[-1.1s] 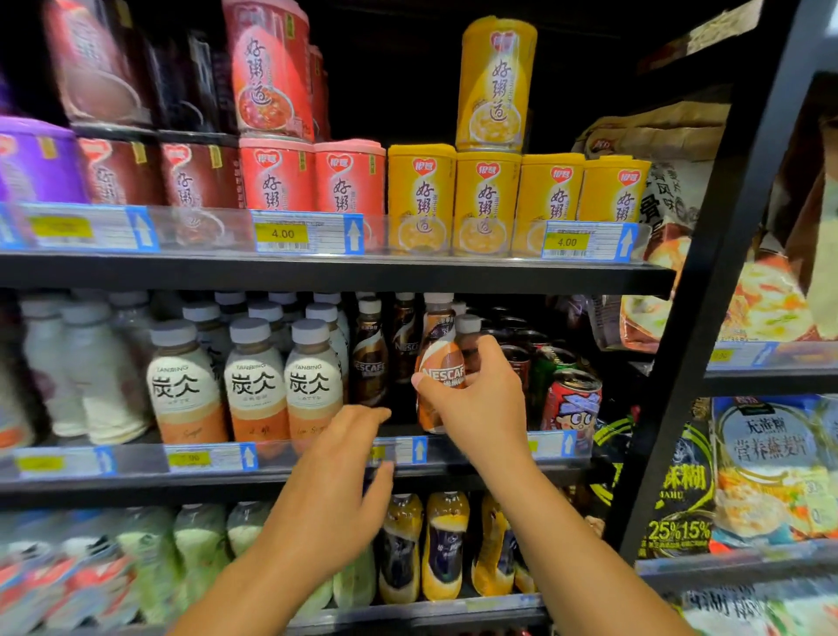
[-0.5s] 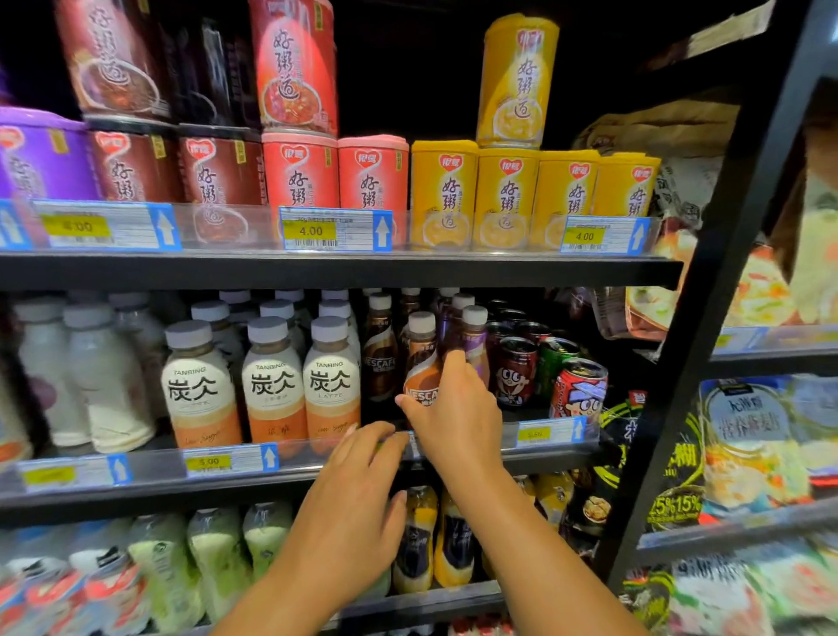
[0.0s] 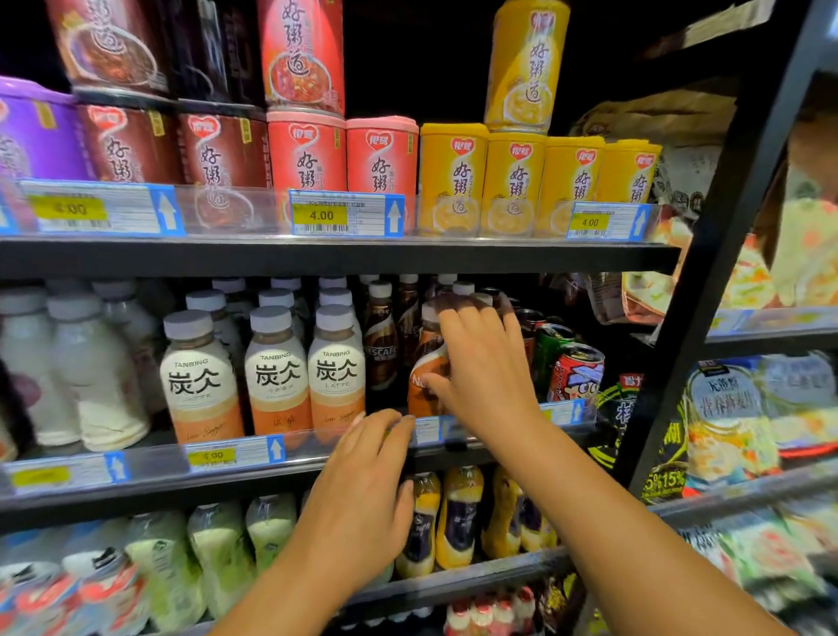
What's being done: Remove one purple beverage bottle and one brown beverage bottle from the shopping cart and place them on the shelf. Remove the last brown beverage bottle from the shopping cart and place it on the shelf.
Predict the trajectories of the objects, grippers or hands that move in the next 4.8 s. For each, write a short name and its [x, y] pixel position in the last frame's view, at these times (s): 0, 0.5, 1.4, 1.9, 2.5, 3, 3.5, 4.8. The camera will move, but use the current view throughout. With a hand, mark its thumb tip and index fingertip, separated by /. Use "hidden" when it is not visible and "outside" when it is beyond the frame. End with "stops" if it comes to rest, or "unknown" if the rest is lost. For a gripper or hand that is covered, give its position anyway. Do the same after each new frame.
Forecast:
brown Nescafe coffee bottle: [428, 363] [418, 348] [419, 339] stops
left hand: [415, 480]/[414, 412] [420, 494]/[413, 415] [426, 496]/[411, 420] [426, 489]/[410, 416] [677, 570]/[646, 504] outside outside outside
right hand: [420, 373]/[443, 322] [424, 336]/[424, 273] [481, 307]/[475, 298] [485, 306]/[500, 309] [740, 592]/[761, 546] outside outside outside

